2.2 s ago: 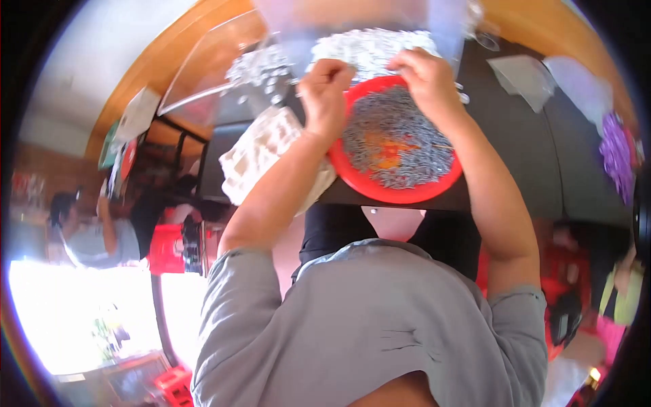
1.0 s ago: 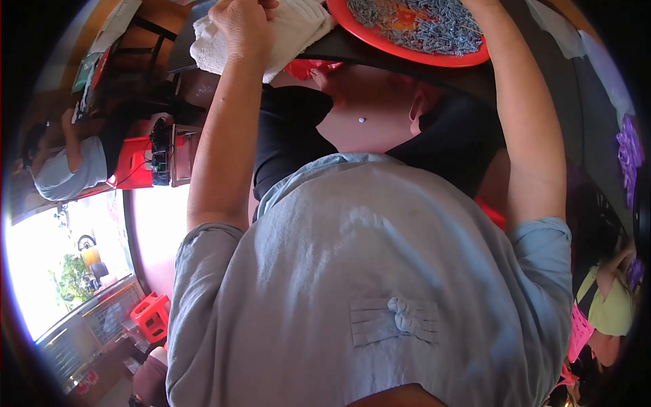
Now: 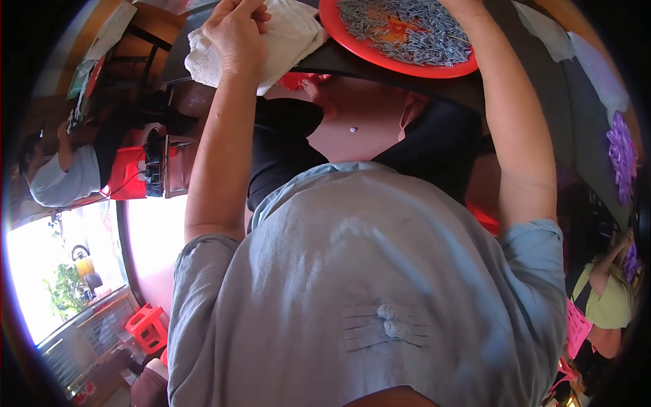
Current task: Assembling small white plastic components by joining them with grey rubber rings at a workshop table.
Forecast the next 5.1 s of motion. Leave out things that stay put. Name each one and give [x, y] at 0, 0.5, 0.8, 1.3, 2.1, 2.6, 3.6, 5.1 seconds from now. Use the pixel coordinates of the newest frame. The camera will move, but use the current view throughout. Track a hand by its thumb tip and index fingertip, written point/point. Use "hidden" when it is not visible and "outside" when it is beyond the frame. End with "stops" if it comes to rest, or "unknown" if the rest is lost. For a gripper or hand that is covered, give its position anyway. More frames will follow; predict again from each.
left hand: outside outside/[265, 0] outside outside outside outside/[261, 1] outside [276, 1]/[275, 3]

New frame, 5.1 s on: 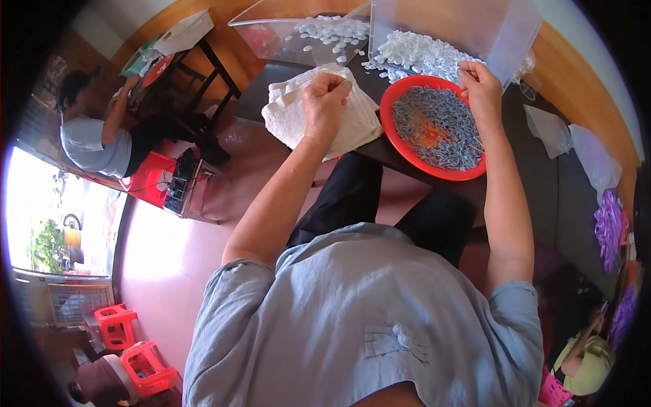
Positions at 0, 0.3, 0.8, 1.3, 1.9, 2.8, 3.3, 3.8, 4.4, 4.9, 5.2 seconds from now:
left hand: [346, 85]/[345, 86] [348, 86]/[348, 89] [341, 86]/[341, 88] [406, 63]/[406, 67] [435, 67]/[435, 72] [441, 74]/[438, 78] [446, 73]/[442, 72] [447, 84]/[446, 68] stops
right hand: [457, 71]/[457, 67] [465, 73]/[461, 68] [457, 72]/[453, 66] [453, 72]/[446, 71] [463, 71]/[457, 71] [454, 72]/[449, 73] [456, 68]/[451, 73] [454, 69]/[449, 78] stops

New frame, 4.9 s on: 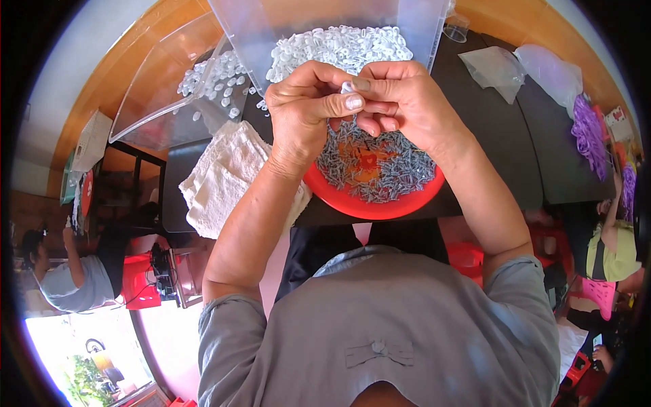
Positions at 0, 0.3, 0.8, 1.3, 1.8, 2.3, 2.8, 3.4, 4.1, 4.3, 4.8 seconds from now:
small white plastic component: [348, 88] [347, 85] [350, 92] [350, 79] [352, 72] [350, 79] [350, 76] [349, 73] [365, 64] [365, 63] [358, 65]
left hand: [362, 93]/[349, 83] [363, 92]/[351, 79] [366, 103]/[351, 88] [364, 88]/[352, 81] [349, 79]/[350, 84] [345, 84]/[351, 87] [328, 80]/[333, 85] [343, 78]/[345, 83] stops
right hand: [357, 77]/[361, 99] [357, 74]/[361, 94] [358, 81]/[360, 98] [356, 76]/[358, 91] [360, 70]/[361, 79] [356, 76]/[355, 82] [383, 55]/[380, 60] [364, 69]/[358, 67] [370, 64]/[363, 59] [372, 63]/[361, 51] [368, 66]/[355, 54]

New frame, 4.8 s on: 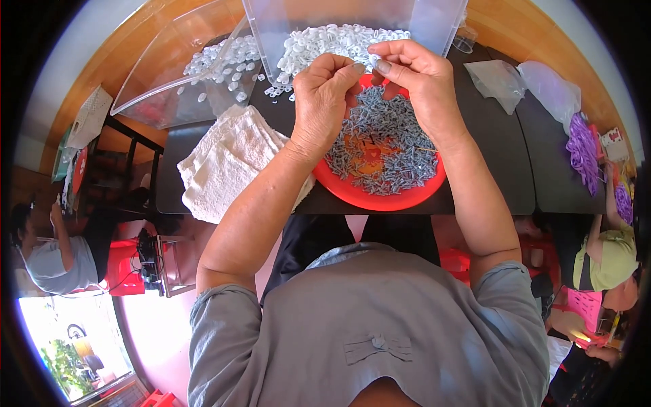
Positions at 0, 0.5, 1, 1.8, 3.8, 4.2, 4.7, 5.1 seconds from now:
small white plastic component: [372, 61] [366, 62] [370, 63] [367, 70] [371, 81] [305, 45] hidden hidden
left hand: [359, 67]/[359, 75] [360, 67]/[362, 75] [363, 65]/[360, 70] [369, 75]/[369, 62] [383, 92]/[374, 73] [308, 46]/[292, 37] [287, 39]/[284, 33] [304, 95]/[302, 86]
right hand: [382, 63]/[371, 51] [379, 66]/[366, 56] [380, 59]/[370, 63] [377, 61]/[374, 79] [383, 70]/[378, 88] [388, 67]/[382, 77] [391, 57]/[385, 65] [374, 83]/[382, 84]

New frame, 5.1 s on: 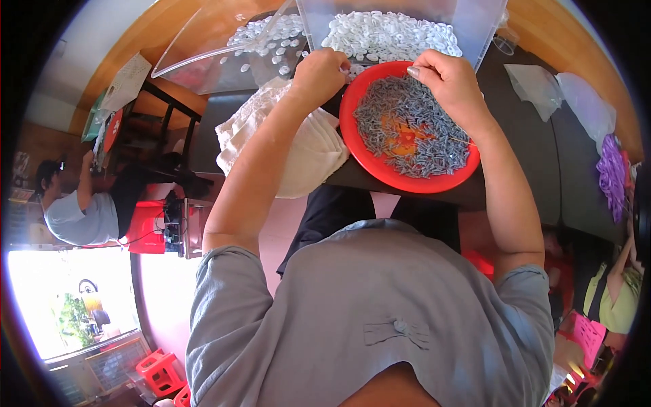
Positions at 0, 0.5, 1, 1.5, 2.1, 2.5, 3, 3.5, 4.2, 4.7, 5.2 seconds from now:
small white plastic component: hidden [354, 60] [382, 39] [391, 52] [375, 103] stops
small white plastic component: hidden hidden hidden hidden hidden hidden [339, 88] [339, 87] [366, 75] [392, 65] [392, 61]
left hand: [345, 75]/[343, 65] [350, 59]/[352, 59] [363, 38]/[373, 41] [385, 46]/[388, 51] [339, 78]/[334, 67] [345, 80]/[337, 73] [343, 81]/[337, 74] [340, 78]/[333, 73] [342, 80]/[337, 71] [386, 66]/[389, 55] [415, 61]/[411, 60]
right hand: [414, 69]/[422, 71] [403, 90]/[401, 87] outside [414, 60]/[411, 46] [411, 79]/[411, 74] [416, 103]/[417, 95] [420, 97]/[422, 94] [417, 89]/[415, 87] [415, 88]/[413, 83] [413, 73]/[413, 71] [428, 63]/[425, 66]

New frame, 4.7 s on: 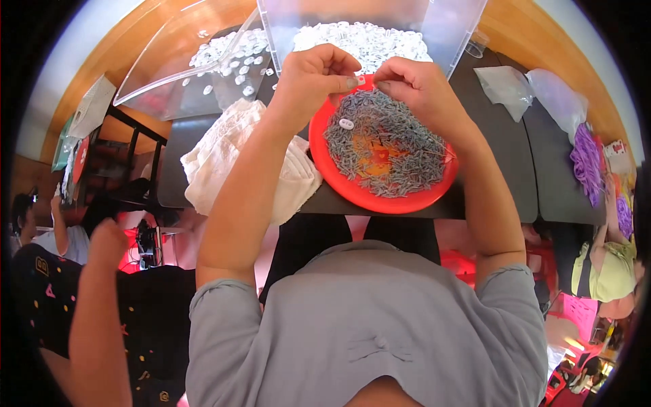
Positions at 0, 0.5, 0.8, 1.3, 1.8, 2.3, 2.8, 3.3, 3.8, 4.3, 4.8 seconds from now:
small white plastic component: [360, 80] [360, 77] [360, 74] [361, 71] [373, 72] [366, 70] [367, 67] [370, 73] [370, 71] [373, 79] [372, 80]
left hand: [354, 82]/[357, 71] [385, 74]/[380, 74] [374, 74]/[373, 76] [363, 72]/[364, 68] [369, 73]/[371, 70] [366, 70]/[367, 68] [367, 70]/[368, 69] [369, 77]/[369, 75] [371, 73]/[368, 73] [372, 77]/[370, 83] [373, 79]/[371, 85]
right hand: [382, 87]/[382, 85] [397, 76]/[395, 79] [390, 77]/[388, 78] [397, 104]/[395, 96] [387, 88]/[385, 81] [386, 73]/[382, 67] [383, 69]/[381, 66] [378, 70]/[380, 69] [382, 70]/[382, 70] [387, 80]/[385, 78] [387, 79]/[387, 78]

